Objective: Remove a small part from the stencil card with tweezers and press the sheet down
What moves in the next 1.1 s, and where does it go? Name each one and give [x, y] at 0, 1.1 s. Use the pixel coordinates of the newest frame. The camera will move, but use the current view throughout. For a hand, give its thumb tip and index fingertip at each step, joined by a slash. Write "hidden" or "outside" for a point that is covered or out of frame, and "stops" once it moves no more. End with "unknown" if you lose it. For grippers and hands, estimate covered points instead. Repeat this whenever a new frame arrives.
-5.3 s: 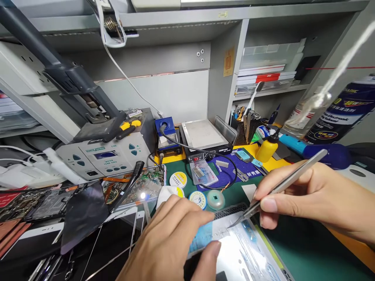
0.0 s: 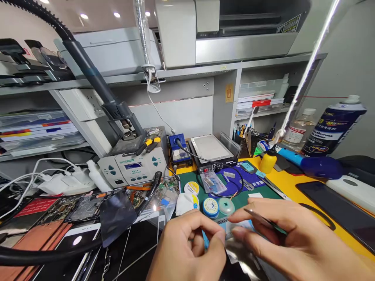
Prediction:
metal tweezers: [265, 222] [236, 261]
left hand: [230, 238]/[224, 246] [225, 223]/[223, 247]
right hand: [235, 232]/[230, 232] [236, 229]/[220, 223]

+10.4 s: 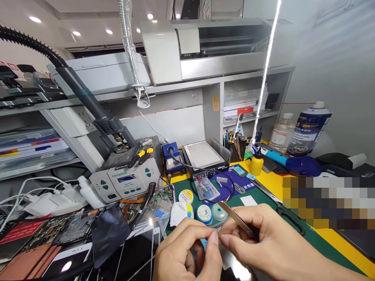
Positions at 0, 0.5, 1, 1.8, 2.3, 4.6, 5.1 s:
metal tweezers: [239, 221] [239, 218] [243, 215] outside outside hidden hidden
blue and white stencil card with black and silver sheet: [230, 264] [230, 264] [230, 264] outside outside hidden hidden
right hand: [221, 244]/[235, 254] [218, 242]/[233, 253] [220, 236]/[235, 253] outside outside unknown

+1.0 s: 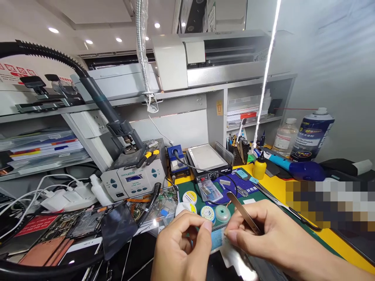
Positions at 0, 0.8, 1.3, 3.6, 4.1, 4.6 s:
metal tweezers: [245, 215] outside outside hidden hidden hidden
blue and white stencil card with black and silver sheet: [229, 258] outside outside hidden hidden [221, 279]
left hand: [204, 218]/[211, 233] [180, 267]/[188, 271] outside unknown
right hand: [223, 234]/[237, 250] outside outside unknown

